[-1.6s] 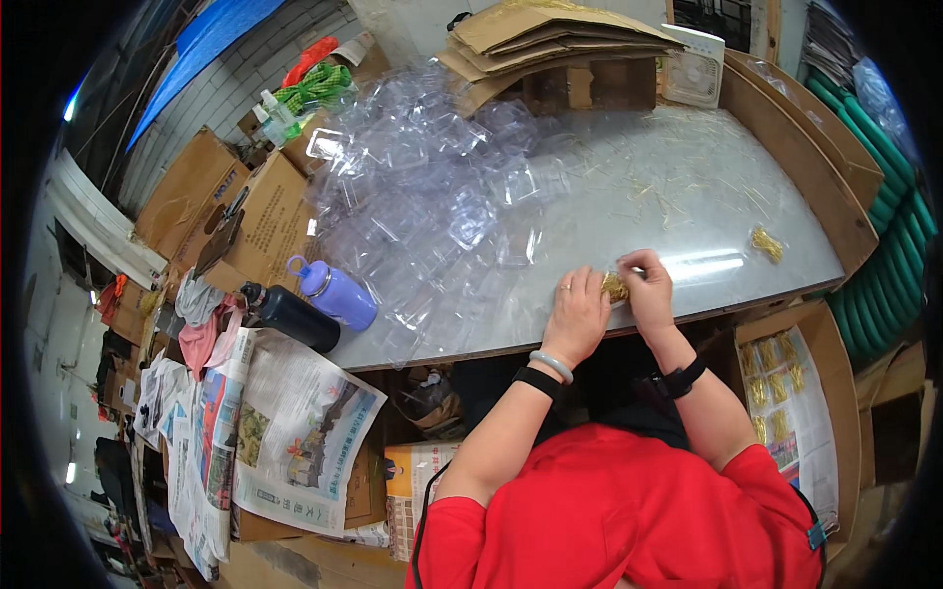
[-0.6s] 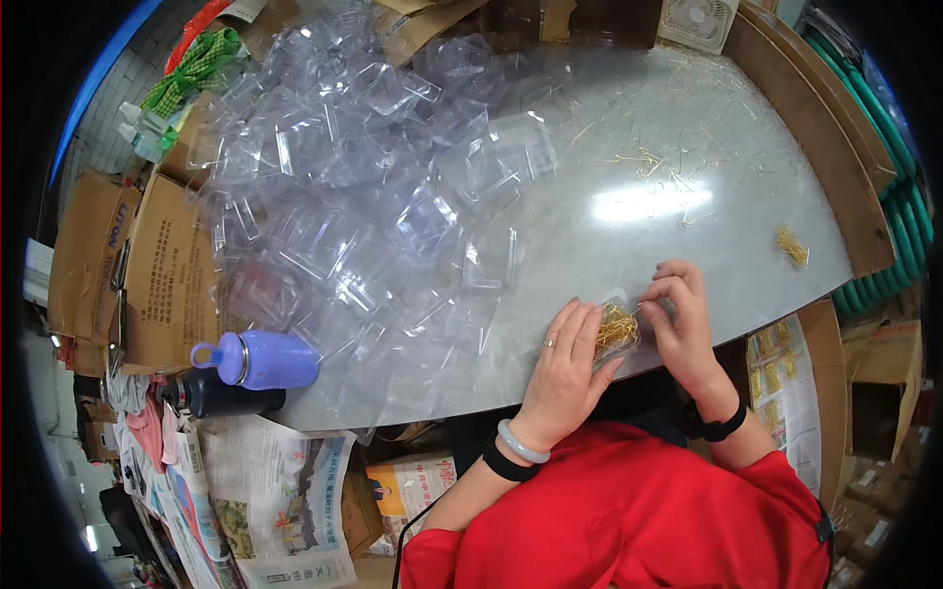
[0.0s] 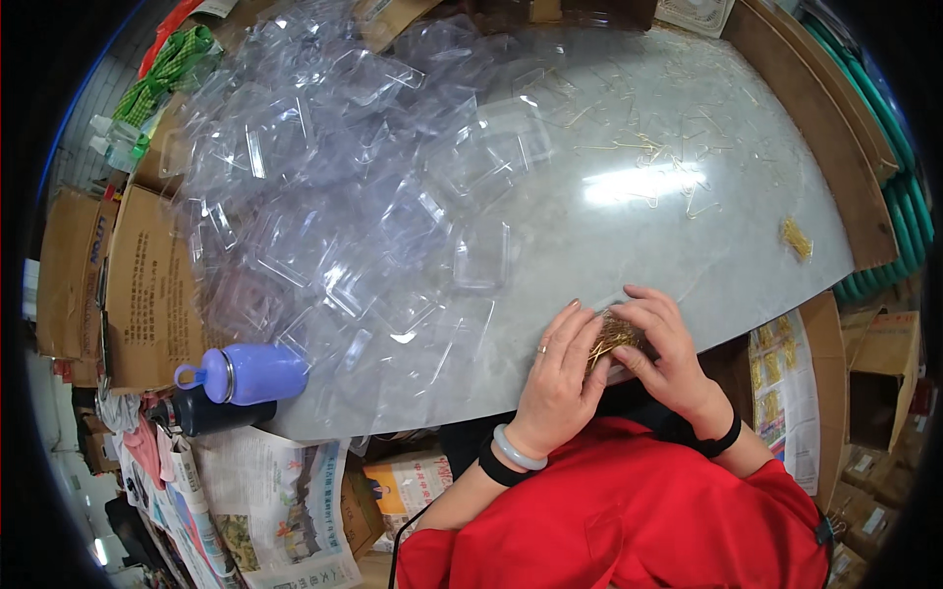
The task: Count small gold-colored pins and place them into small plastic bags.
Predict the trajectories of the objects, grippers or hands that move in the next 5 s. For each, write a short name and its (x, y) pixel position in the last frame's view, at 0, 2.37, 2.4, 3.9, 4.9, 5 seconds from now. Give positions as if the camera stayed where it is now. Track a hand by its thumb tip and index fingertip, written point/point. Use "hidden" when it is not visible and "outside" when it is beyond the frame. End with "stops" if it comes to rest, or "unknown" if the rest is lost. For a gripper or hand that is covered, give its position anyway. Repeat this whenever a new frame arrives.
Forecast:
clear plastic pack of gold pins: (614, 337) (613, 300) (614, 301) (581, 311) stops
left hand: (602, 358)/(596, 313) (609, 336)/(596, 287) (609, 336)/(598, 288) (563, 341)/(531, 283) (553, 336)/(545, 290) (557, 338)/(548, 291)
right hand: (614, 351)/(615, 309) (646, 310)/(647, 290) (646, 310)/(648, 290) (580, 336)/(591, 284) (585, 353)/(593, 298) (593, 346)/(598, 297)

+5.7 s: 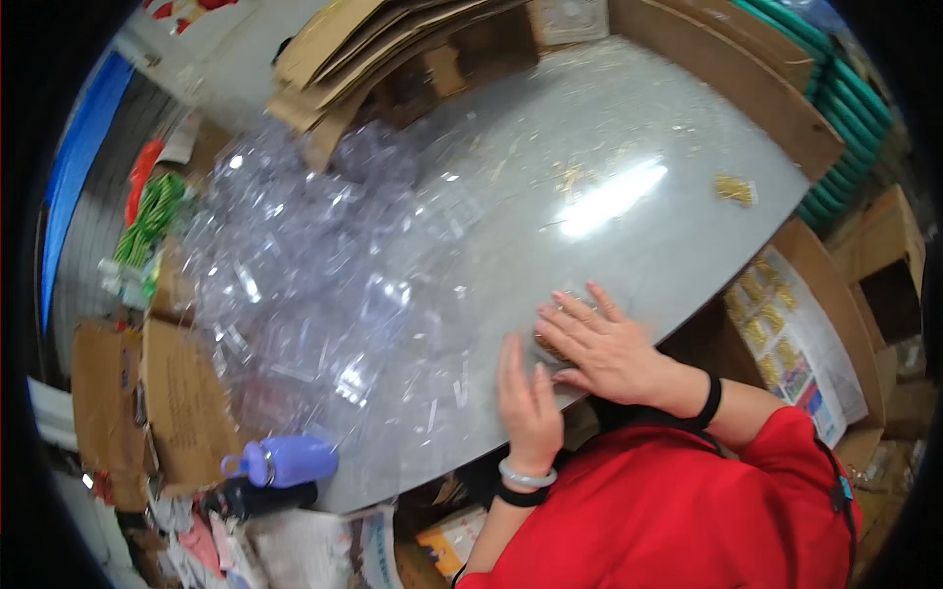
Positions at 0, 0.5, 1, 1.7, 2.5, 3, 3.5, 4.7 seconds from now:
clear plastic pack of gold pins: (558, 337) (724, 211) (744, 187) (755, 180) stops
bunch of gold pins: (572, 178) (572, 178) (572, 178) (572, 178) (572, 178) (572, 178) (568, 189) (534, 284)
left hand: (538, 370)/(514, 336) (546, 371)/(518, 336) (547, 370)/(519, 338) (553, 377)/(527, 344) (561, 398)/(541, 361) (567, 412)/(545, 382) (572, 378)/(553, 345) (555, 377)/(536, 342)
right hand: (561, 375)/(545, 325) (698, 226)/(719, 193) (721, 173)/(747, 151) (674, 140)/(705, 132) (661, 80)/(684, 75) (576, 92)/(585, 74) (557, 180)/(547, 147) (581, 351)/(563, 322)

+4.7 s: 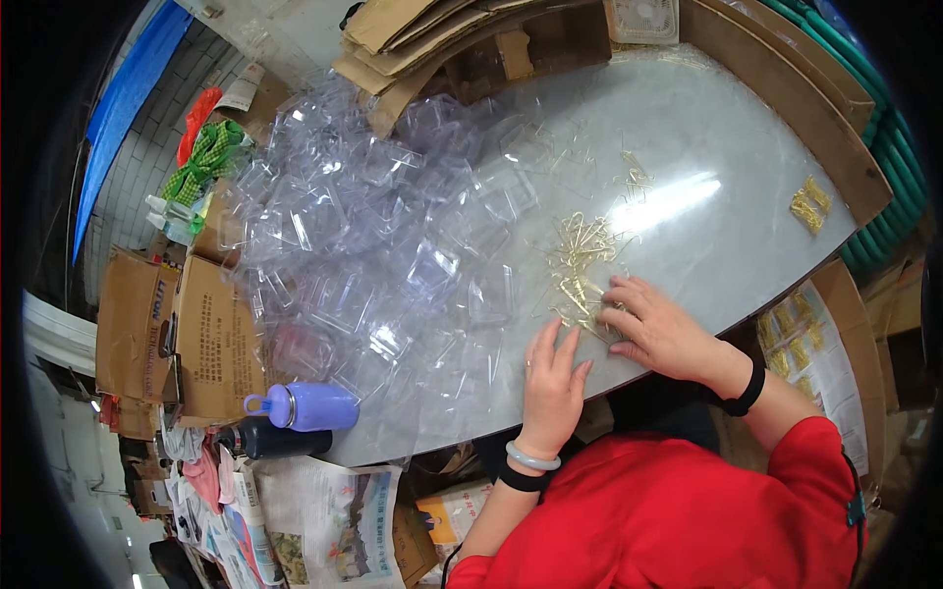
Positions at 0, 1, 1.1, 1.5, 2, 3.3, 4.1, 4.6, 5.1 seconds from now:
bunch of gold pins: (584, 272) (578, 292) (574, 296) (562, 322) (567, 320) (572, 337) (573, 339) (578, 346) (580, 338)
left hand: (586, 366)/(574, 329) (604, 373)/(580, 325) (602, 372)/(587, 329) (602, 367)/(590, 333) (600, 363)/(591, 330) (601, 365)/(587, 326) (578, 384)/(532, 341) (565, 373)/(524, 333) (553, 383)/(527, 345)
right hand: (614, 346)/(603, 315) (618, 355)/(603, 314) (620, 336)/(599, 309) (602, 301)/(583, 286) (612, 296)/(588, 282) (583, 271)/(555, 261) (604, 362)/(589, 308) (604, 378)/(578, 344) (602, 380)/(579, 320)

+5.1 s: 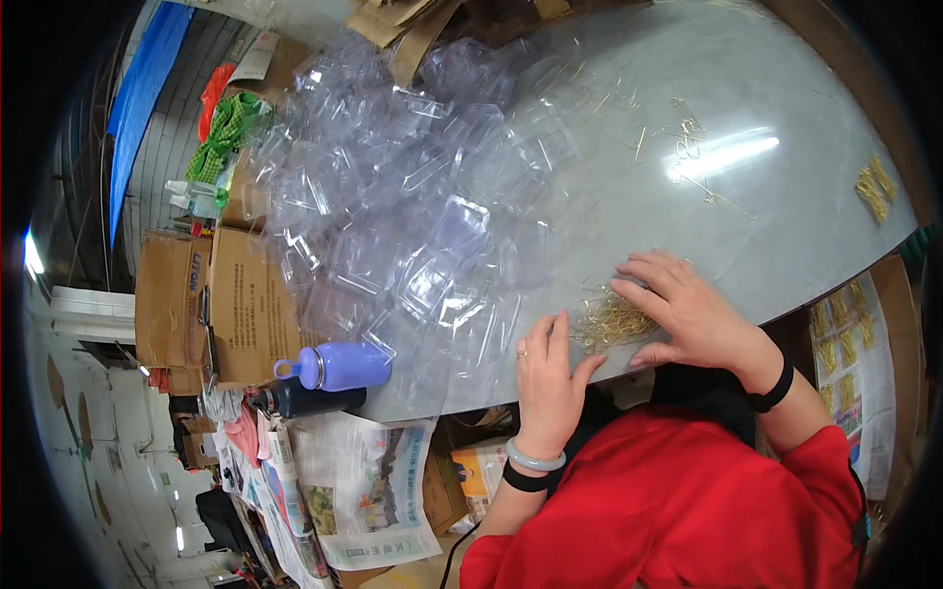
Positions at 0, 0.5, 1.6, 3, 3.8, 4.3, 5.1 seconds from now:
bunch of gold pins: (611, 318) (620, 319) (623, 312) (616, 332) (627, 315) stops
left hand: (587, 352)/(562, 310) (618, 362)/(606, 306) (625, 346)/(602, 286) (603, 357)/(581, 306) (615, 344)/(598, 297) (615, 339)/(600, 294) (607, 330)/(598, 291)
right hand: (638, 355)/(618, 287) (641, 344)/(619, 296) (645, 323)/(626, 288) (639, 356)/(621, 304) (644, 347)/(626, 284) stops

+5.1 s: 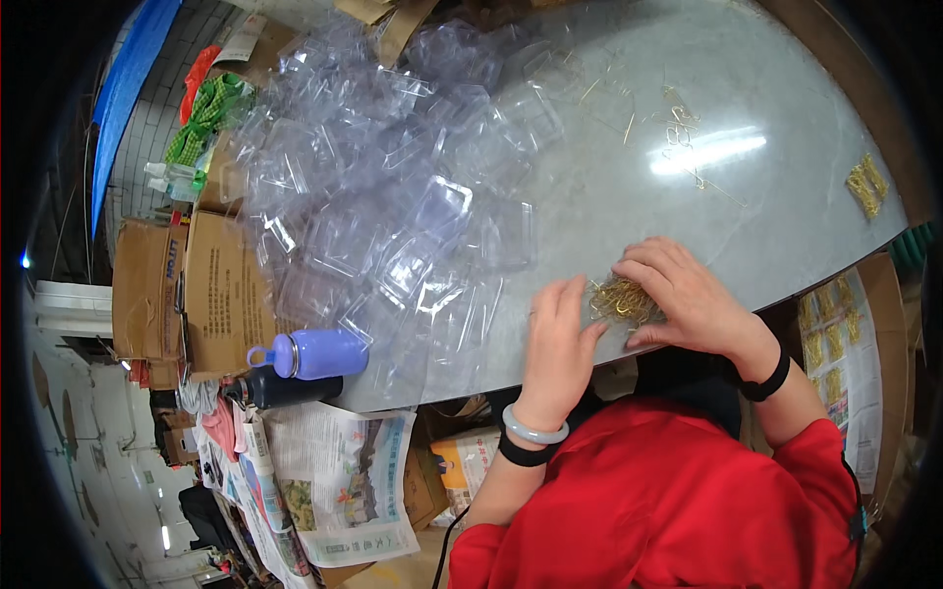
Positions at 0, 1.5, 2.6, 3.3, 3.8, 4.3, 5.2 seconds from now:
bunch of gold pins: (620, 300) (634, 292) (630, 298) (627, 298) (633, 298) (660, 284) (641, 298)
left hand: (593, 317)/(585, 275) (622, 317)/(615, 284) (612, 326)/(603, 291) (614, 320)/(604, 281) (637, 335)/(607, 274) (648, 320)/(637, 256) (636, 315)/(612, 247)
right hand: (634, 335)/(624, 271) (649, 316)/(631, 255) (651, 324)/(625, 262) (646, 330)/(625, 269) (650, 315)/(629, 265) (697, 276)/(646, 217) (662, 312)/(637, 274)

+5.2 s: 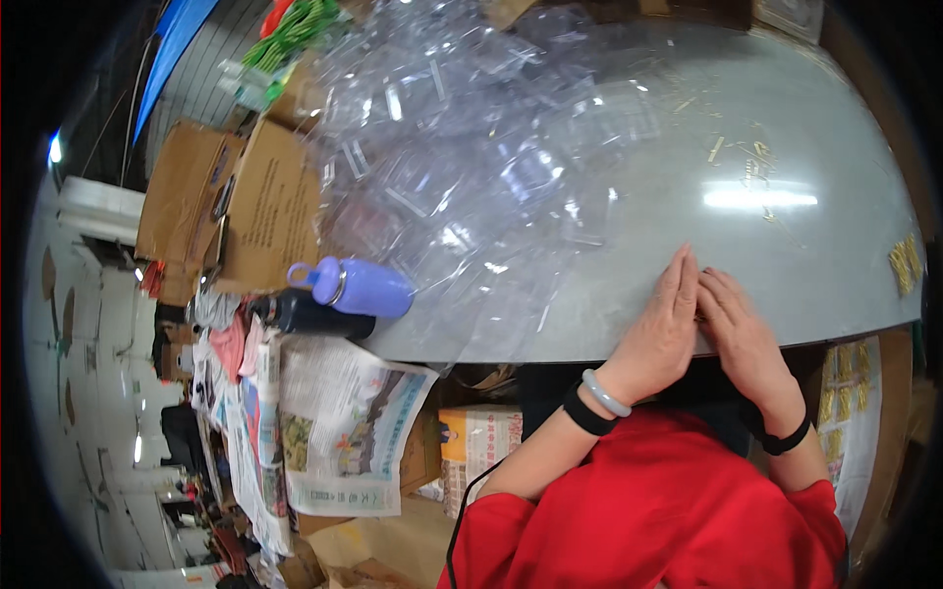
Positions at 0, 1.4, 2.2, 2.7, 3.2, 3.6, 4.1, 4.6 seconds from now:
bunch of gold pins: (698, 305) (701, 282) (632, 372) (645, 334) (659, 309) (676, 309) stops
clear plastic blister tray: hidden (626, 370) (632, 380) (643, 337) (657, 314) (675, 310) stops
left hand: (686, 322)/(683, 251) (609, 370)/(620, 331) (620, 400)/(647, 358) (640, 353)/(647, 303) (660, 339)/(639, 280) (664, 335)/(659, 279) (663, 340)/(659, 289) (664, 337)/(659, 289)
right hand: (710, 326)/(697, 283) (661, 392)/(652, 374) (668, 383)/(643, 351) (676, 353)/(655, 320) (672, 329)/(654, 283) (709, 321)/(710, 283) (695, 292)/(687, 275) (703, 292)/(706, 266)

